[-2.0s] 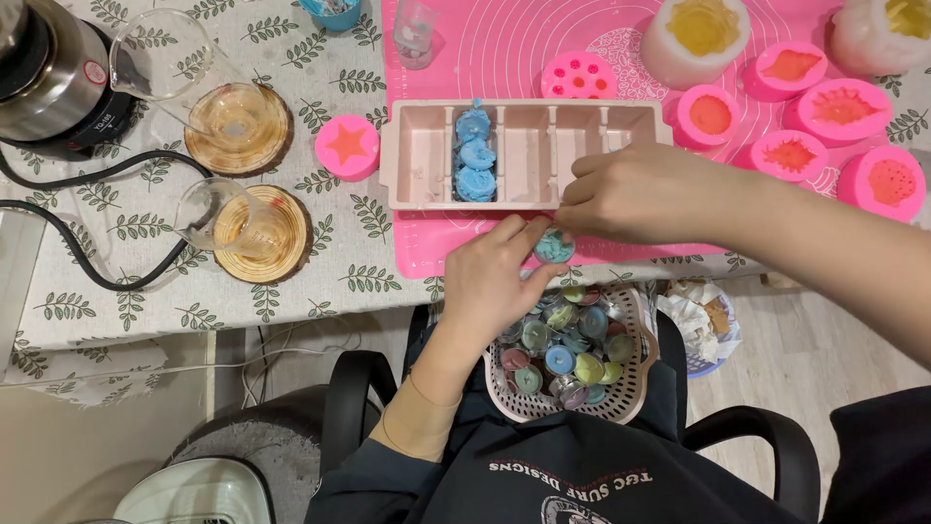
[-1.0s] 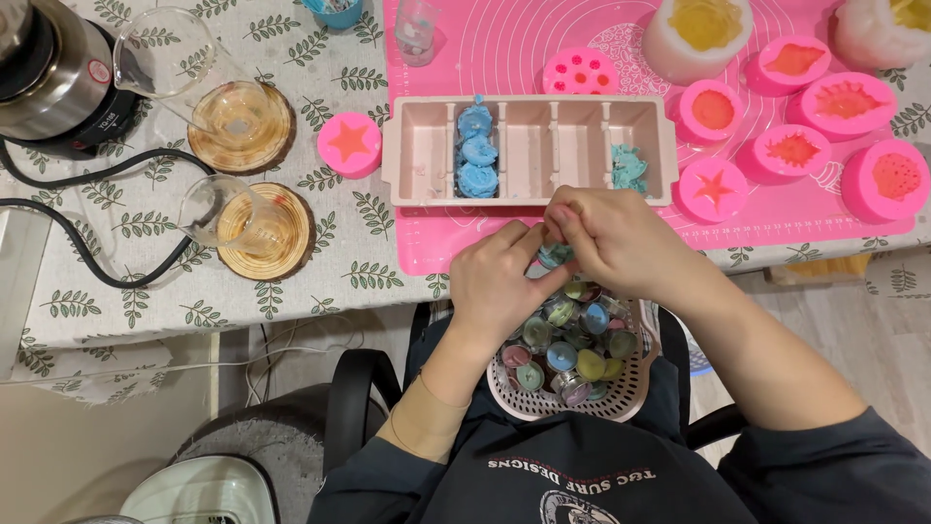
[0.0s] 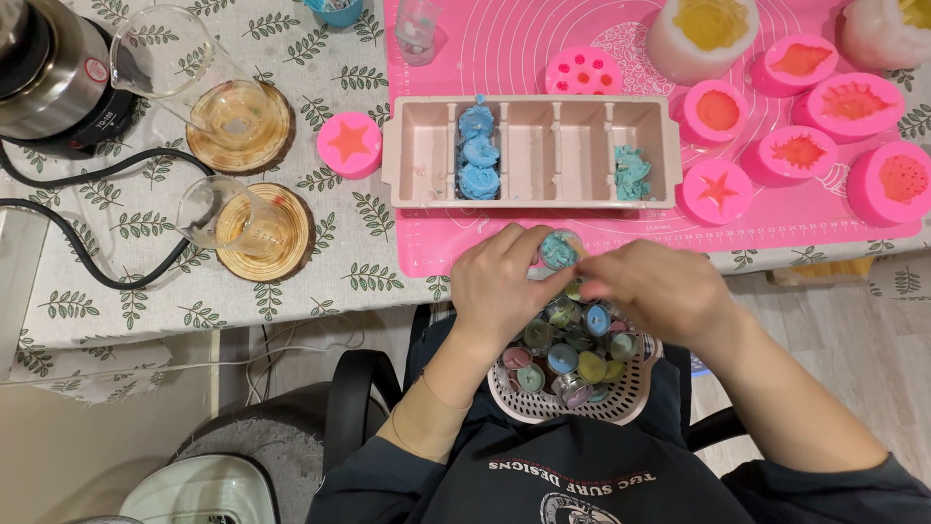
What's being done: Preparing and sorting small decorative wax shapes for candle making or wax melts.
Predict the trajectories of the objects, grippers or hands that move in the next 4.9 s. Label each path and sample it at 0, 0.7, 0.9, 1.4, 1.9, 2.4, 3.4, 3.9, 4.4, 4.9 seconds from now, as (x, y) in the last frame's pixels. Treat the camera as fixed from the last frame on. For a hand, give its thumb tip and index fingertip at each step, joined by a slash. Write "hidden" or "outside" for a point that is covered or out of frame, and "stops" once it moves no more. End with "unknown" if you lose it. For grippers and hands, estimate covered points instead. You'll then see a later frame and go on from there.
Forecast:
small clear cup with crumbled teal wax: (557, 253) (556, 251) (556, 252) (556, 251) (556, 253) (583, 240) (626, 142) (628, 144) stops
wooden craft stick: (578, 239) (591, 230) (614, 219) (613, 207) (627, 223) (678, 213) (683, 144) (687, 147) (697, 155) (679, 149)
left hand: (570, 266)/(548, 236) (574, 267)/(548, 230) (573, 267)/(548, 231) (574, 264)/(548, 231) (573, 266)/(545, 232) (608, 256)/(571, 213) (618, 174)/(645, 124) (611, 170)/(649, 124) (609, 156)/(652, 119) (617, 167)/(652, 129)
right hand: (582, 287)/(588, 262) (629, 207)/(599, 229) (621, 200)/(590, 224) (617, 185)/(589, 214) (645, 198)/(604, 221) (700, 195)/(649, 207) (712, 153)/(707, 140) (714, 154)/(710, 140) (733, 167)/(729, 153) (706, 180)/(699, 155)

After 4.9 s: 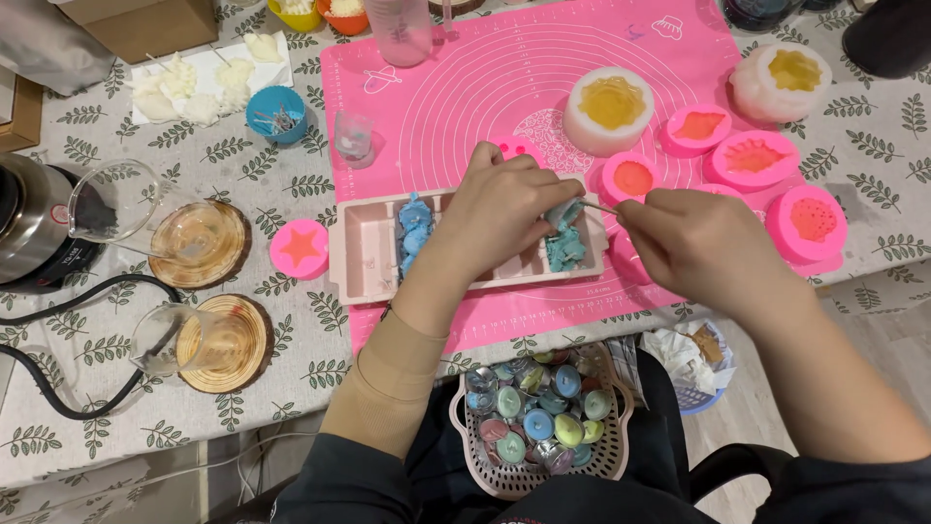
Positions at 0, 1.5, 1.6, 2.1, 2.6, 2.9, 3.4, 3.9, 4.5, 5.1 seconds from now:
small clear cup with crumbled teal wax: (564, 211) (570, 202) (576, 202) (568, 200) (561, 213) (561, 213) hidden hidden (565, 188) (561, 182)
wooden craft stick: (605, 210) (608, 203) (610, 200) (611, 206) (604, 204) (601, 210) (608, 205) (603, 221) (602, 222) (597, 234)
left hand: (554, 231)/(576, 197) (558, 202)/(577, 185) (565, 206)/(592, 182) (572, 223)/(583, 188) (560, 246)/(584, 196) (546, 220)/(582, 186) (555, 217)/(613, 161) (560, 211)/(624, 129) (552, 211)/(570, 87) (550, 206)/(565, 83)
right hand: (635, 234)/(623, 214) (628, 207)/(622, 199) (630, 205)/(626, 194) (632, 216)/(626, 203) (634, 221)/(623, 204) (635, 234)/(615, 214) (638, 218)/(621, 201) (644, 232)/(630, 219) (640, 241)/(625, 220) (617, 249)/(616, 233)

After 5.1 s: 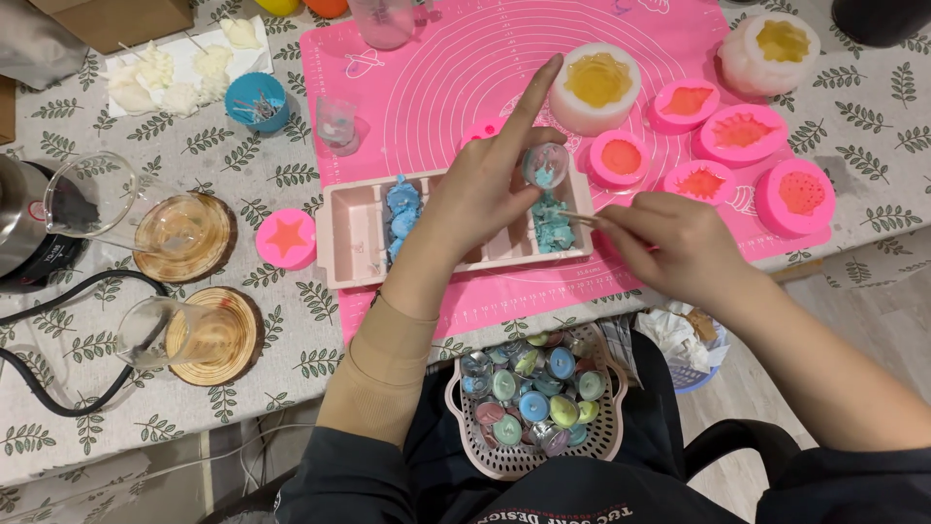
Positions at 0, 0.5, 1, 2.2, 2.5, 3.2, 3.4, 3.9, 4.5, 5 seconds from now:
small clear cup with crumbled teal wax: (545, 166) (554, 185) (554, 190) hidden hidden hidden hidden hidden (561, 174) (558, 185)
wooden craft stick: (585, 218) (595, 181) (582, 187) hidden hidden (586, 180) (584, 180) (580, 181) (604, 167) (598, 179)
left hand: (536, 191)/(546, 62) (552, 211)/(565, 82) (543, 213)/(587, 104) (552, 205)/(612, 100) (524, 201)/(584, 102) (558, 190)/(603, 108) (557, 186)/(607, 106) (541, 184)/(608, 102) (550, 197)/(578, 63) (549, 208)/(577, 71)
right hand: (605, 232)/(604, 216) (620, 192)/(620, 180) (612, 192)/(603, 178) (626, 206)/(586, 191) (628, 201)/(593, 185) (610, 193)/(594, 178) (612, 190)/(593, 176) (619, 200)/(602, 184) (626, 171)/(621, 162) (616, 182)/(611, 169)

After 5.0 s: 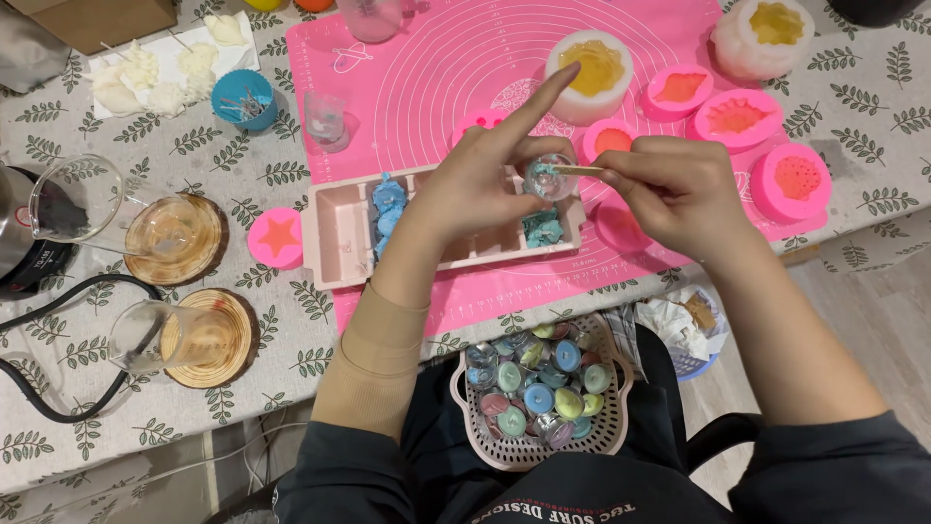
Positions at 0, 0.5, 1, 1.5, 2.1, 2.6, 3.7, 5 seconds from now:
small clear cup with crumbled teal wax: (548, 178) (552, 183) (555, 174) (549, 172) (541, 170) stops
wooden craft stick: (589, 170) (580, 179) (586, 171) (585, 165) (568, 212) (575, 216) (600, 228) (601, 200)
left hand: (540, 202)/(565, 60) (532, 207)/(575, 71) (527, 177)/(592, 81) (541, 186)/(612, 91) (527, 183)/(589, 79) (514, 178)/(572, 81) (511, 179)/(562, 81) (517, 181)/(562, 86)
right hand: (607, 173)/(603, 160) (629, 178)/(601, 166) (626, 178)/(600, 167) (631, 168)/(609, 159) (600, 222)/(583, 203) (616, 236)/(588, 212) (657, 243)/(617, 223) (631, 192)/(627, 192)

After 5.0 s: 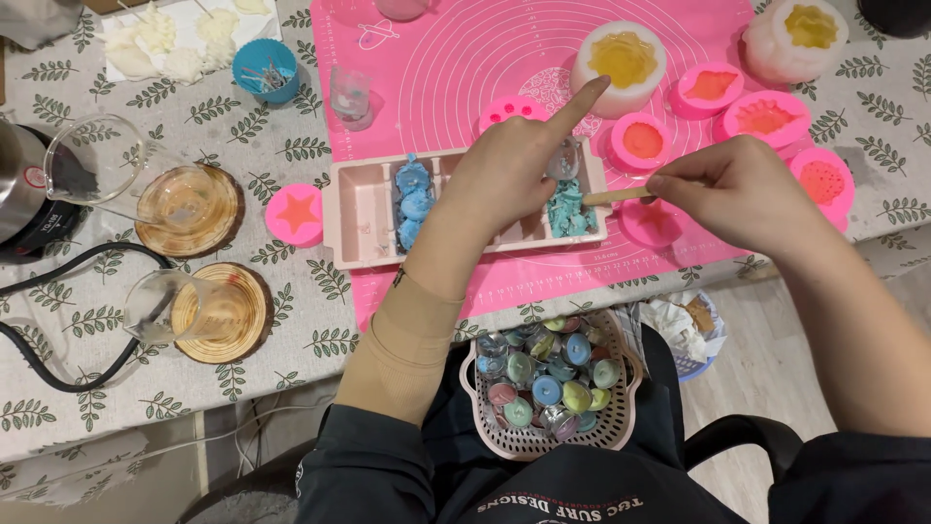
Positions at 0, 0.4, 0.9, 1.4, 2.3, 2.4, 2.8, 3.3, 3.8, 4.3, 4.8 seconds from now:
small clear cup with crumbled teal wax: (561, 160) (560, 157) (567, 151) (376, 101) (344, 76) (344, 80) (353, 70) (400, 90) (393, 92) (397, 105) (397, 105)
wooden craft stick: (626, 194) (636, 189) (641, 188) (663, 265) (661, 277) (660, 277) (659, 277) (658, 279) (646, 279) (625, 291) (610, 308)
left hand: (541, 170)/(599, 73) (539, 169)/(598, 70) (555, 166)/(613, 68) (401, 127)/(407, 34) (361, 86)/(338, 42) (364, 96)/(338, 51) (379, 90)/(348, 39) (416, 111)/(400, 52) (412, 122)/(395, 59) (498, 278)/(463, 227) (517, 390)/(510, 366)
right hand: (658, 186)/(652, 187) (676, 182)/(667, 177) (675, 186)/(671, 186) (697, 273)/(683, 282) (692, 285)/(676, 288) (691, 285)/(675, 289) (692, 284)/(675, 286) (691, 286)/(675, 291) (677, 287)/(662, 294) (654, 301)/(647, 314) (630, 326)/(624, 340)

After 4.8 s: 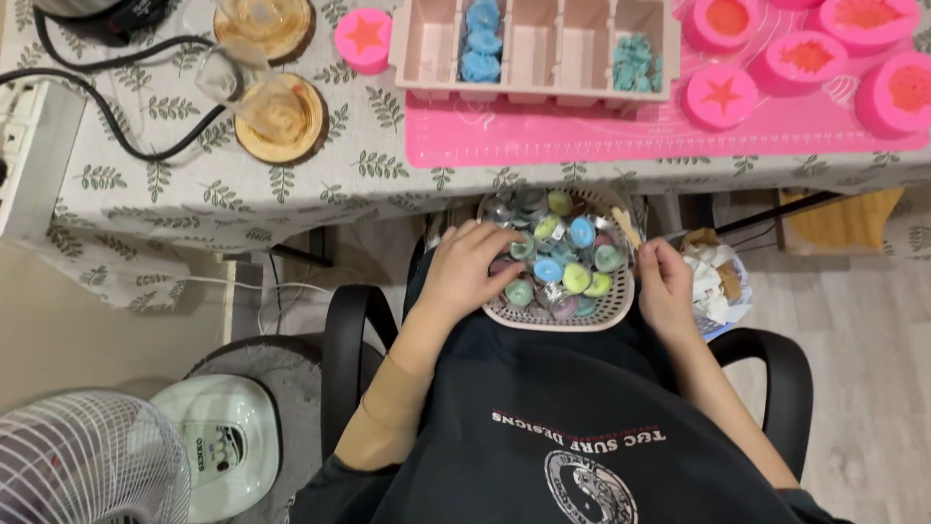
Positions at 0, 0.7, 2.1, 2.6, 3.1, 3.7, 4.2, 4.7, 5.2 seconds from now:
wooden craft stick: (628, 229) (629, 224) (613, 224) (618, 223) (633, 219) (577, 147) (551, 137) (565, 126) (572, 132)
small clear cup with solid teal wax: (585, 306) (585, 306) hidden (590, 283) (525, 160) stops
left hand: (521, 268)/(520, 242) (513, 292)/(515, 291) (568, 304)/(566, 306) (588, 297)/(581, 293) (523, 177)/(517, 167) (535, 178)/(509, 137) (537, 182)/(519, 133) (533, 181)/(517, 135) (546, 187)/(499, 154)
right hand: (645, 248)/(636, 264) (645, 243)/(636, 257) (630, 242)/(622, 258) (634, 241)/(624, 254) (655, 237)/(651, 236) (582, 144)/(581, 136) (560, 114)/(554, 128) (562, 103)/(559, 133) (586, 91)/(559, 132)

